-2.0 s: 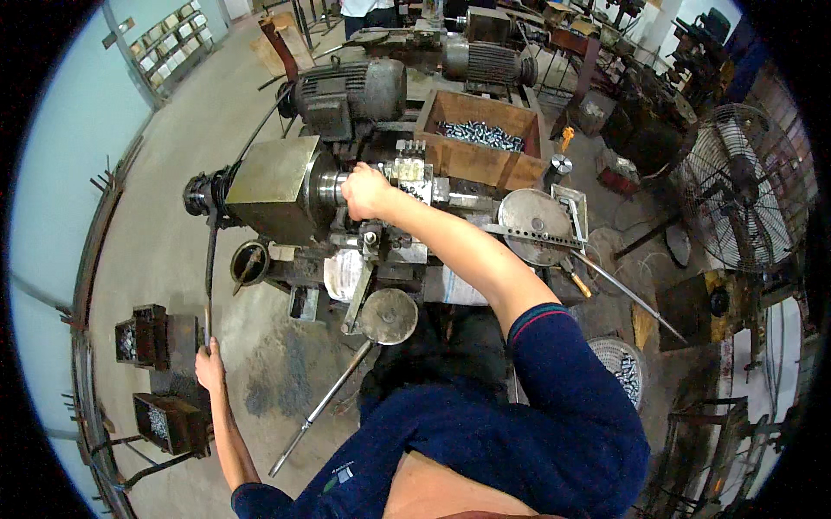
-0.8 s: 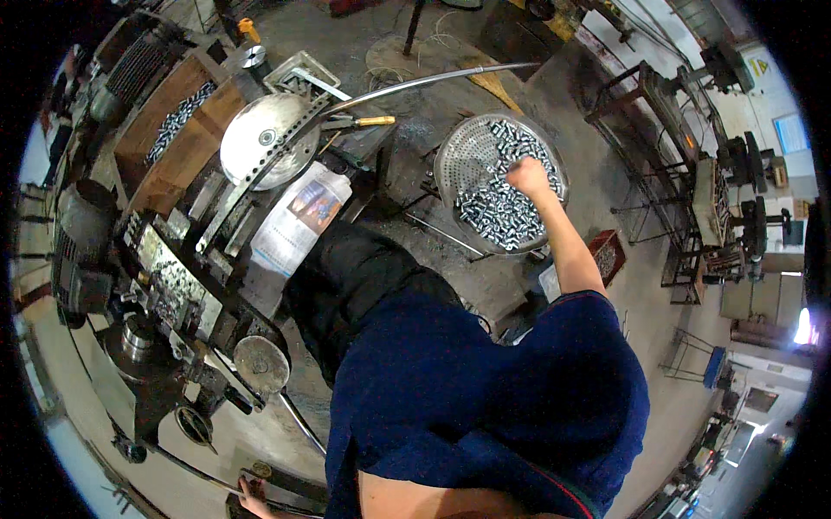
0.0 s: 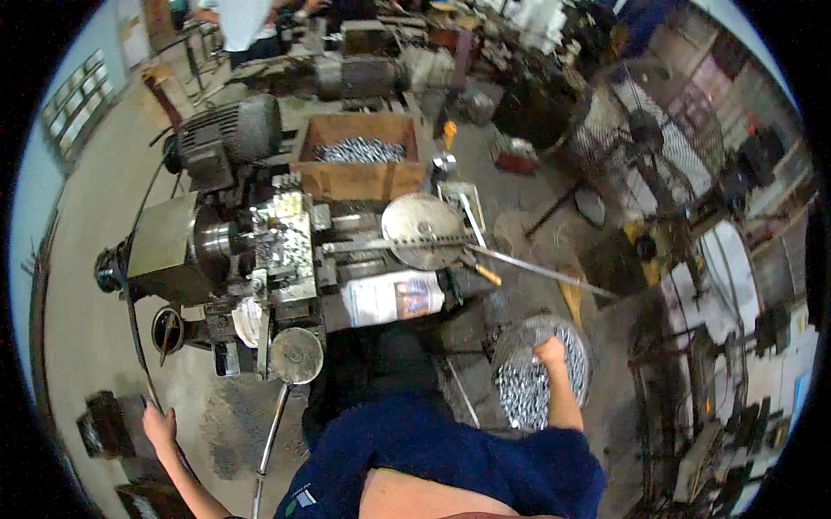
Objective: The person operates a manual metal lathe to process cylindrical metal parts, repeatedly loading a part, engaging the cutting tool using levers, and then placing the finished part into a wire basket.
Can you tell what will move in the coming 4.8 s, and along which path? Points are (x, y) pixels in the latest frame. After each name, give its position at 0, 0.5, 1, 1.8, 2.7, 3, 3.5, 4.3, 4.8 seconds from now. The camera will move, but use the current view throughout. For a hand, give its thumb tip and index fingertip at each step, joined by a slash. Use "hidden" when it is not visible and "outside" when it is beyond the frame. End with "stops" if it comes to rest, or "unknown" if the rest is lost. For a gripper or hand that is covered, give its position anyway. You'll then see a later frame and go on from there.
long curved clamping lever: (139, 353) (145, 410) (145, 410) (145, 410) (117, 388) (117, 376) (128, 378) stops
steel feed lever with small disc: (269, 448) (269, 448) (269, 448) (269, 448) (269, 448) (269, 448) (269, 448) (269, 418) (268, 418)
steel feed lever with large disc: (543, 271) (543, 271) (543, 271) (543, 271) (543, 271) (543, 271) (544, 276) (482, 332) (495, 313)
lathe tool carriage: (286, 240) (286, 240) (286, 240) (286, 240) (286, 240) (286, 240) (286, 240) (270, 253) (277, 250)
small cylindrical metal part: (538, 350) (298, 312) (269, 328) (244, 231) (240, 232) stops
left hand: (169, 403)/(158, 396) (286, 304)/(308, 308) (273, 322)/(280, 334) (162, 421)/(150, 414) (131, 428)/(129, 427) (138, 400)/(128, 396) (201, 355)/(198, 353) (286, 423)/(278, 411) (284, 423)/(279, 417)
right hand: (539, 353)/(547, 352) (329, 346)/(302, 325) (302, 353)/(283, 338) (260, 245)/(260, 237) (250, 246)/(255, 236) (265, 254)/(258, 240) (486, 269)/(487, 250) (490, 369)/(500, 364) (512, 346)/(522, 342)

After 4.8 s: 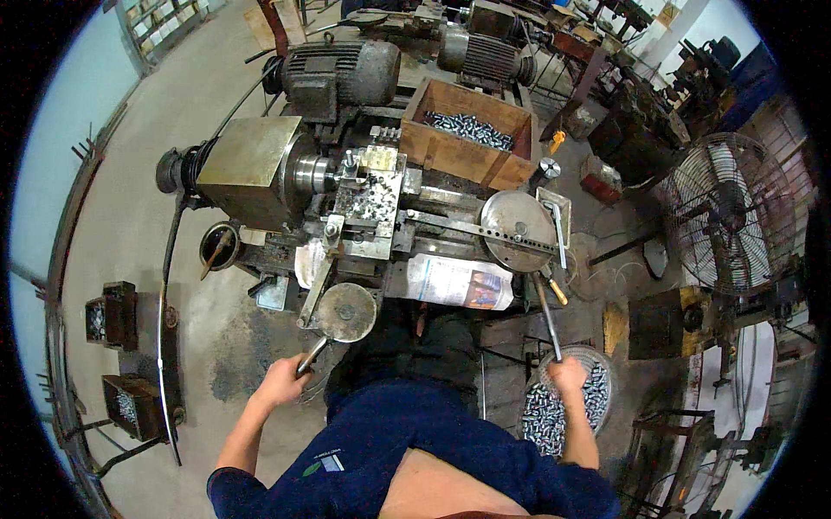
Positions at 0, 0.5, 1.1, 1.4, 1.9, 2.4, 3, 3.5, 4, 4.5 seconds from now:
long curved clamping lever: (164, 292) (164, 292) (164, 292) (164, 292) (171, 292) (183, 293) (182, 291) (192, 287) (169, 312) (169, 312)
steel feed lever with small disc: (301, 368) (277, 398) stops
steel feed lever with large disc: (551, 331) (608, 312) stops
small black switch handle: (257, 288) (258, 305) (265, 288) (263, 293) hidden hidden hidden hidden hidden hidden
small cylindrical metal part: (332, 175) (332, 175) (332, 175) (332, 175) (323, 173) (418, 115) hidden hidden hidden hidden
small cylindrical metal part: hidden hidden hidden hidden hidden hidden hidden (564, 416) (440, 264) (358, 275)
left hand: (311, 375)/(307, 367) (271, 310)/(266, 308) (275, 296)/(263, 296) (266, 301)/(257, 294) (184, 321)/(171, 329) (201, 321)/(198, 324) (199, 318)/(199, 321) (200, 313)/(199, 315) (327, 277)/(320, 264) (348, 277)/(349, 290)
right hand: (552, 367)/(562, 367) (568, 312)/(591, 295) (519, 334)/(523, 320) (471, 247)/(470, 220) (335, 201)/(336, 189) (423, 142)/(433, 131) (577, 382)/(587, 383) (559, 412)/(561, 416) (443, 304)/(438, 281) (365, 313)/(354, 292)

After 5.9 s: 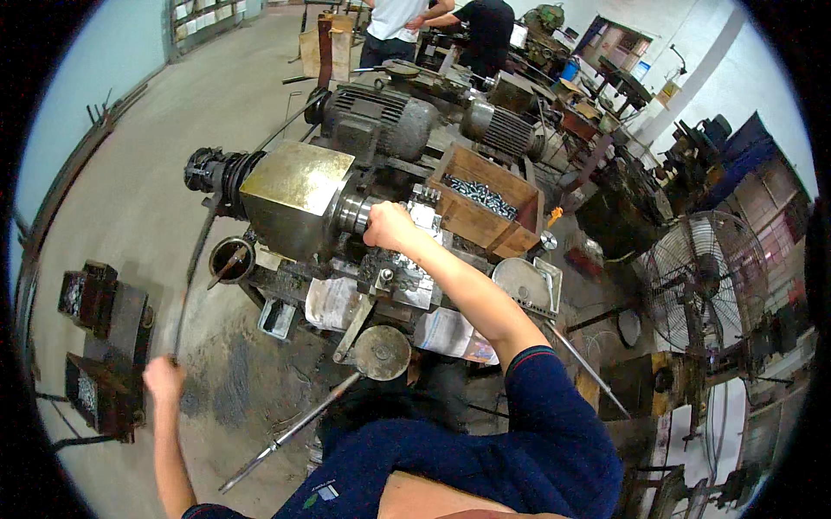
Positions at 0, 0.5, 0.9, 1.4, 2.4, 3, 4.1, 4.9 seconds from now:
long curved clamping lever: (186, 298) (154, 290) (172, 293) (172, 293) (172, 293) (172, 293) (172, 293) (195, 297)
steel feed lever with small disc: (291, 431) (291, 431) (291, 431) (291, 431) (305, 401) (298, 419) (308, 413) (308, 413)
steel feed lever with large disc: (587, 368) (587, 368) (587, 368) (586, 367) (526, 392) (587, 363) stops
small black switch handle: hidden hidden hidden (256, 307) (273, 310) (273, 310) (262, 315) hidden
left hand: (168, 365)/(162, 358) (139, 339)/(136, 334) (239, 325)/(231, 317) (255, 316)/(252, 305) (315, 409)/(315, 401) (323, 398)/(324, 394) (256, 322)/(250, 315) (202, 349)/(191, 353)
right hand: (372, 235)/(377, 227) (375, 237)/(377, 228) (486, 259)/(485, 240) (566, 356)/(575, 343) (521, 425)/(529, 428) (577, 363)/(593, 355) (476, 294)/(473, 269) (379, 233)/(383, 225)

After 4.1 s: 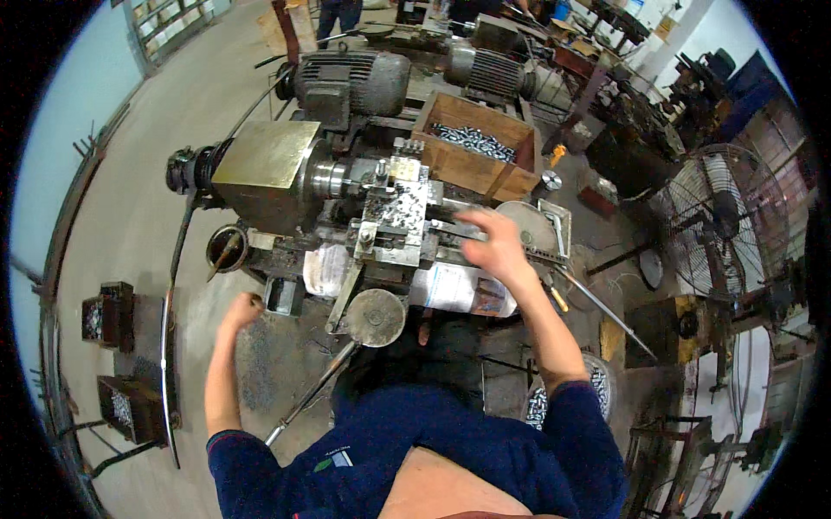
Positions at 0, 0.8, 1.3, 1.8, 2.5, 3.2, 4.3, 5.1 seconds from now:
long curved clamping lever: (170, 292) (192, 292) (195, 265) (189, 255) (176, 253) (232, 269) (232, 269) (190, 303)
small cylindrical metal part: hidden hidden hidden (576, 398) (569, 375) (350, 259) (354, 234) (358, 176)
left hand: (261, 303)/(255, 297) (208, 340)/(200, 346) (200, 310)/(199, 317) (189, 295)/(191, 309) (185, 310)/(174, 312) (375, 271)/(367, 287) (302, 261)/(308, 268) (202, 360)/(195, 358)
right hand: (469, 245)/(463, 218) (360, 194)/(363, 186) (505, 201)/(512, 178) (571, 399)/(578, 396) (572, 377)/(576, 378) (390, 322)/(389, 313) (364, 264)/(354, 248) (358, 197)/(360, 188)

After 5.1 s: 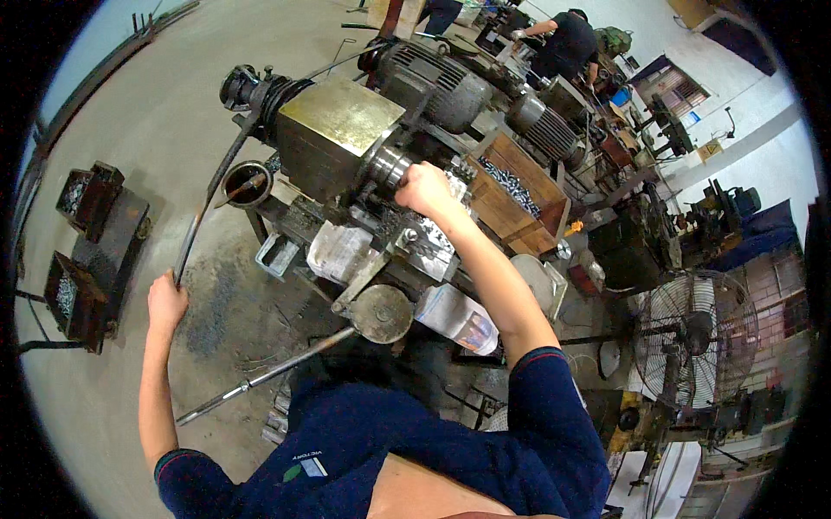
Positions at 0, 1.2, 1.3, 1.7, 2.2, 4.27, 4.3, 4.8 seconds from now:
long curved clamping lever: (197, 223) (182, 195) (182, 195) (182, 195) (182, 195) (187, 207) (190, 208) (207, 199)
steel feed lever with small disc: (264, 378) (264, 378) (264, 378) (260, 360) (277, 349) (289, 367) stops
steel feed lever with large disc: (573, 370) (572, 381) (572, 385) (528, 394) (498, 398) (575, 383) stops
small black switch handle: hidden (261, 239) (266, 242) (286, 249) (286, 249) hidden hidden hidden
small cylindrical metal part: (406, 175) (395, 177) (395, 177) (395, 177) (395, 177) (382, 167) (382, 168) (525, 185)
left hand: (179, 286)/(172, 281) (254, 249)/(254, 239) (254, 254)/(253, 245) (298, 361)/(300, 344) (303, 359)/(310, 349) (179, 250)/(160, 252) (183, 252)/(163, 255) (200, 246)/(194, 250)
right hand: (405, 196)/(408, 188) (550, 364)/(560, 351) (559, 381)/(570, 372) (522, 418)/(531, 418) (483, 426)/(487, 427) (396, 202)/(398, 193) (395, 202)/(397, 192) (515, 209)/(523, 199)

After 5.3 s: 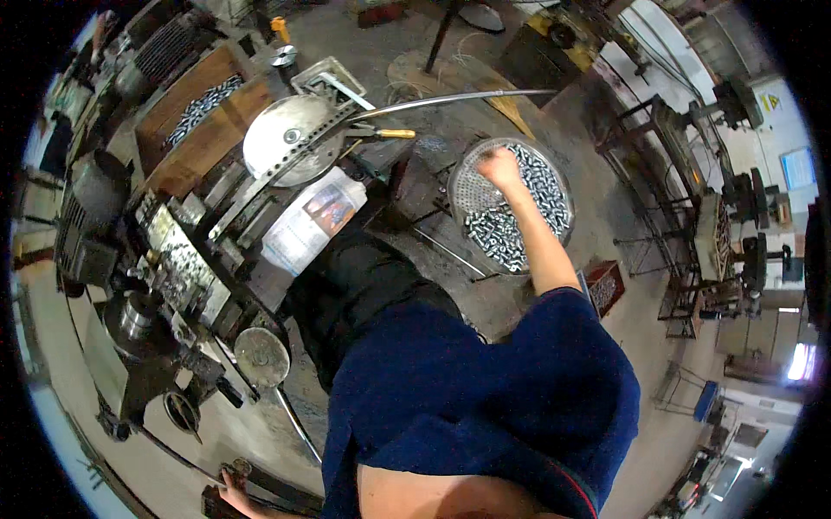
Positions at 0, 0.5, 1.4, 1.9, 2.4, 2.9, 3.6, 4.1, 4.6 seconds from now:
long curved clamping lever: (179, 459) (172, 451) (191, 470) (210, 487) (210, 487) (210, 487) (210, 487) (203, 474) (192, 496)
small cylindrical metal part: hidden hidden (489, 158) (280, 247) (233, 345) (210, 355) (146, 288) (145, 291) (138, 301)
left hand: (219, 470)/(228, 469) (218, 471)/(228, 476) (222, 467)/(228, 469) (218, 365)/(221, 355) (237, 333)/(257, 338) (213, 344)/(235, 352) (249, 494)/(240, 495) (256, 491)/(253, 492) (218, 496)/(210, 498)
right hand: (473, 164)/(476, 147) (494, 166)/(498, 162) (499, 158)/(500, 157) (335, 260)/(298, 250) (275, 339)/(256, 332) (259, 344)/(236, 344) (168, 287)/(159, 277) (164, 290)/(160, 281) (170, 290)/(151, 287)

